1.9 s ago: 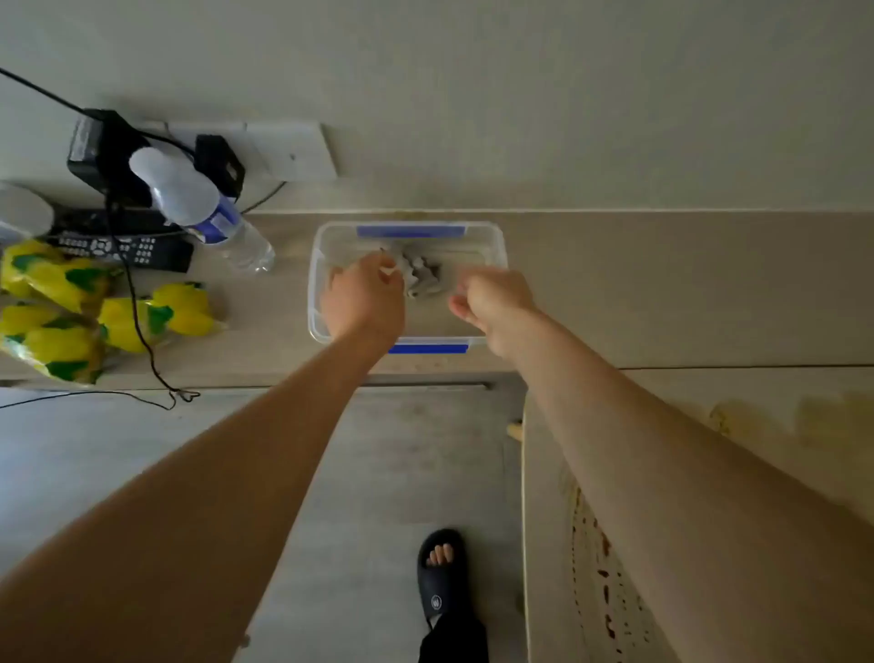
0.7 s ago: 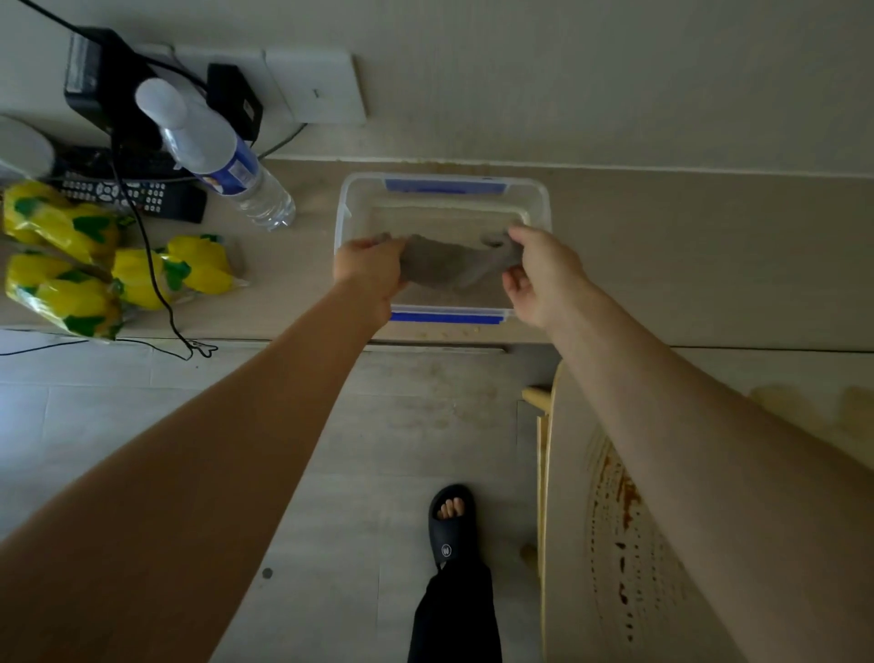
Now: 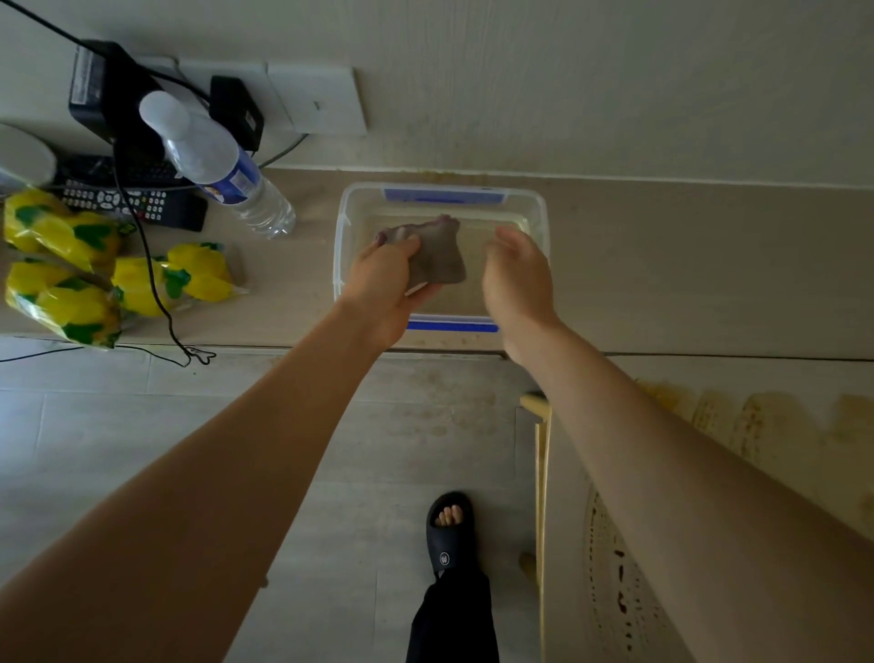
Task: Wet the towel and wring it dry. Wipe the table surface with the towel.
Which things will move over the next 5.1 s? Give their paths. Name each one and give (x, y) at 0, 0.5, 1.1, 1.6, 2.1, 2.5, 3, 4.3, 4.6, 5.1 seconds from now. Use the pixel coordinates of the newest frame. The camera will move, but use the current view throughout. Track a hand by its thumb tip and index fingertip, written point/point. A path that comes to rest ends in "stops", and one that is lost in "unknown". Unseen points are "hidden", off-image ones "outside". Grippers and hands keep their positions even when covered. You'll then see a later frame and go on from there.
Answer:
small grey and purple towel: (432, 252) (444, 246) (458, 226) (444, 247) (455, 247) (472, 247) (469, 227) (681, 505) (753, 588) outside
left hand: (417, 246)/(410, 237) (420, 266)/(409, 199) (437, 228)/(453, 243) (433, 232)/(458, 257) (432, 215)/(436, 242) (450, 200)/(445, 255) (440, 225)/(455, 243) (659, 500)/(666, 499) (731, 572)/(728, 568) outside
right hand: (495, 242)/(482, 235) (470, 249)/(464, 218) (469, 220)/(484, 218) (476, 273)/(443, 199) (452, 255)/(459, 260) (460, 271)/(450, 267) (479, 192)/(475, 208) (698, 500)/(679, 475) (781, 590)/(759, 592) outside

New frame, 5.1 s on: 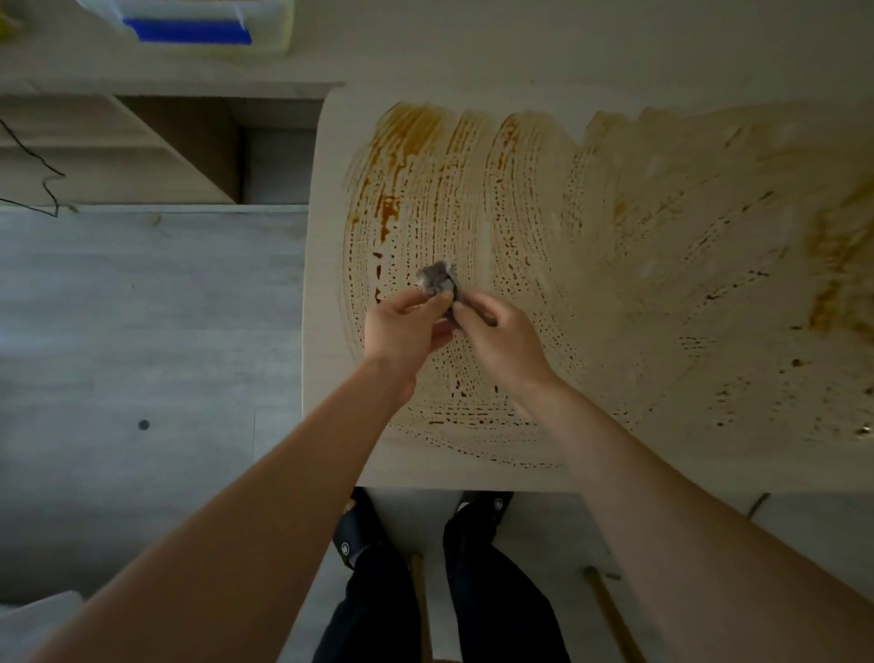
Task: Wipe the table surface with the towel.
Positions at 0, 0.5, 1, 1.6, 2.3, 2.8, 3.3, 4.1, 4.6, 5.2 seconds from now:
small grey and purple towel: (441, 284) (422, 324) (456, 353) (495, 398) (507, 391) (481, 415) (476, 413) (467, 393) (450, 399) (437, 393)
left hand: (447, 296)/(450, 298) (418, 329)/(428, 333) (433, 355)/(452, 345) (470, 389)/(484, 379) (496, 390)/(507, 382) (464, 389)/(486, 379) (457, 387)/(479, 382) (414, 391)/(413, 360) (384, 373)/(396, 372) (411, 392)/(378, 335)
right hand: (456, 299)/(447, 291) (429, 336)/(419, 335) (478, 334)/(469, 355) (527, 389)/(525, 363) (559, 343)/(553, 326) (505, 391)/(502, 387) (505, 383)/(490, 389) (530, 383)/(533, 345) (517, 370)/(512, 361) (453, 387)/(477, 338)

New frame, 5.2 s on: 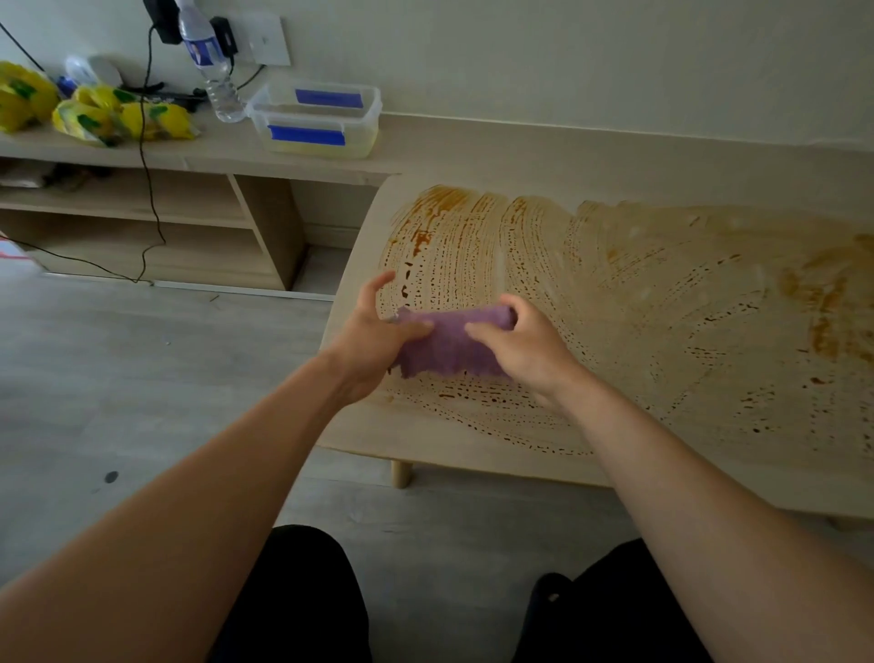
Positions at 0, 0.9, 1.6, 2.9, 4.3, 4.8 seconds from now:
small grey and purple towel: (452, 343) (407, 408) (407, 357) (366, 353) (406, 360) (381, 370)
left hand: (428, 324)/(405, 278) (351, 343)/(332, 332) (294, 371)/(329, 390) (298, 373)/(325, 383) stops
right hand: (469, 324)/(493, 299) (432, 399)/(457, 369) (386, 389)/(408, 347) (351, 385)/(360, 347) (395, 395)/(406, 354) (377, 405)/(382, 362)

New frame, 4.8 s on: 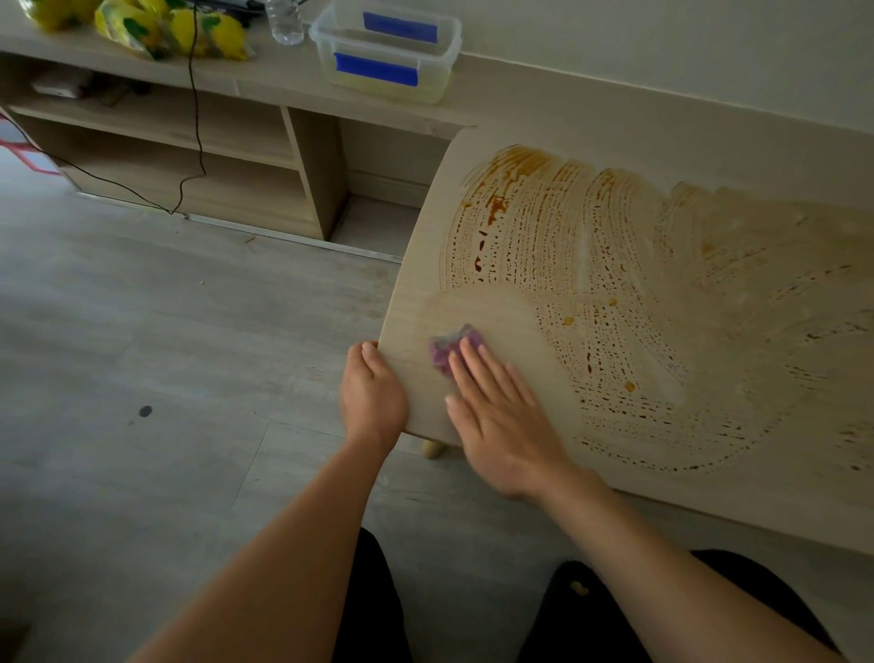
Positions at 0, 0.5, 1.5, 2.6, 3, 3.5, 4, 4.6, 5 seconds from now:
small grey and purple towel: (457, 353) (433, 368) (495, 306) (454, 283) (502, 269) (499, 291) (444, 266) (480, 287) (439, 279)
left hand: (363, 343)/(383, 350) (364, 345)/(389, 359) (382, 301)/(380, 322) (384, 297)/(385, 326) (384, 298)/(387, 326) stops
right hand: (453, 392)/(457, 344) (437, 413)/(433, 363) (480, 340)/(494, 300) (437, 313)/(446, 276) (486, 297)/(499, 264) (485, 327)/(498, 285) (438, 297)/(441, 259) (472, 321)/(481, 279) (436, 309)/(434, 275)

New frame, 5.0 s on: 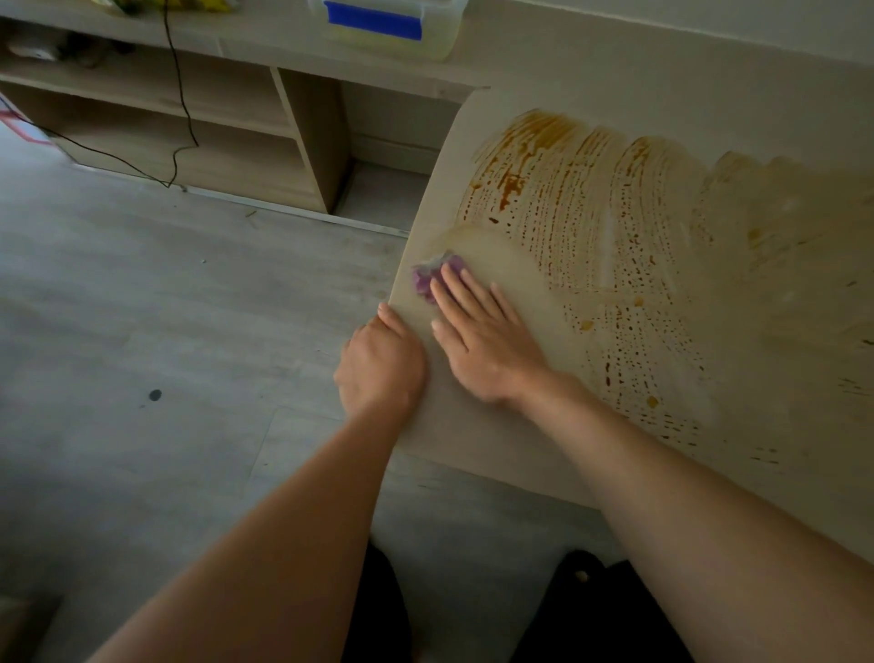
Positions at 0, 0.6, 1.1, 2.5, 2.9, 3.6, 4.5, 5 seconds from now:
small grey and purple towel: (441, 279) (448, 271) (457, 254) (512, 256) (462, 212) (467, 201) (450, 197) (493, 208)
left hand: (379, 301)/(392, 329) (381, 301)/(394, 330) (381, 303)/(376, 325) (383, 261)/(380, 285) (385, 258)/(389, 293) (386, 256)/(392, 292) (386, 256)/(396, 297) (386, 256)/(400, 300)
right hand: (437, 314)/(437, 272) (438, 308)/(445, 261) (444, 292)/(451, 247) (494, 293)/(511, 251) (443, 244)/(456, 208) (447, 231)/(466, 195) (431, 226)/(448, 193) (472, 235)/(491, 202)

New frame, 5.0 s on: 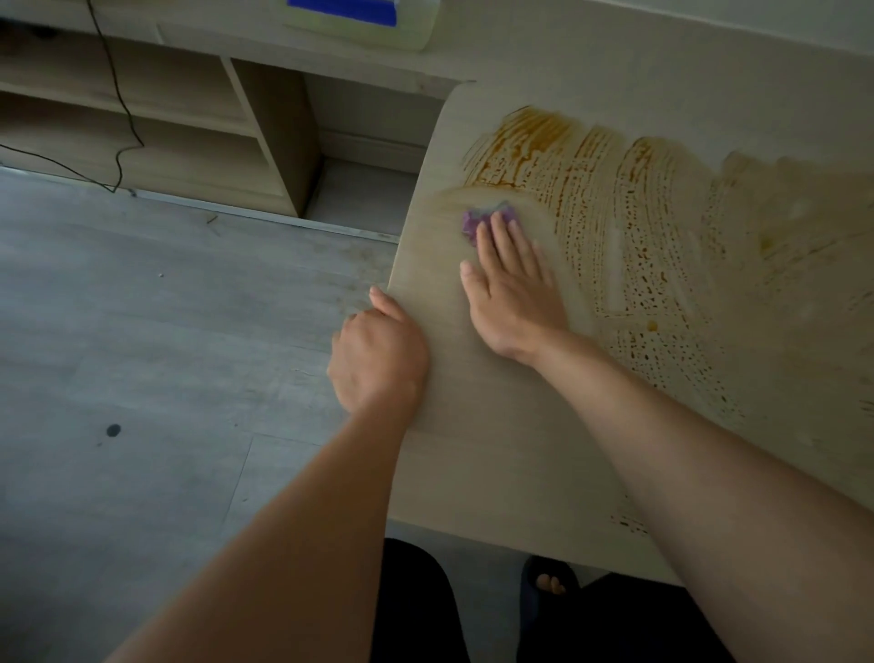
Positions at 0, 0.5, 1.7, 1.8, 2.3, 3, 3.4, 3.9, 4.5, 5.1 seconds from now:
small grey and purple towel: (490, 226) (500, 184) (507, 232) (527, 216) (464, 210) (479, 192) (522, 227) (434, 189) (509, 151) (535, 130)
right hand: (468, 257)/(487, 217) (468, 204)/(497, 176) (487, 269)/(502, 224) (503, 249)/(524, 209) (443, 248)/(461, 204) (450, 225)/(473, 187) (501, 262)/(520, 219) (417, 227)/(429, 185) (471, 174)/(501, 146) (494, 147)/(530, 127)

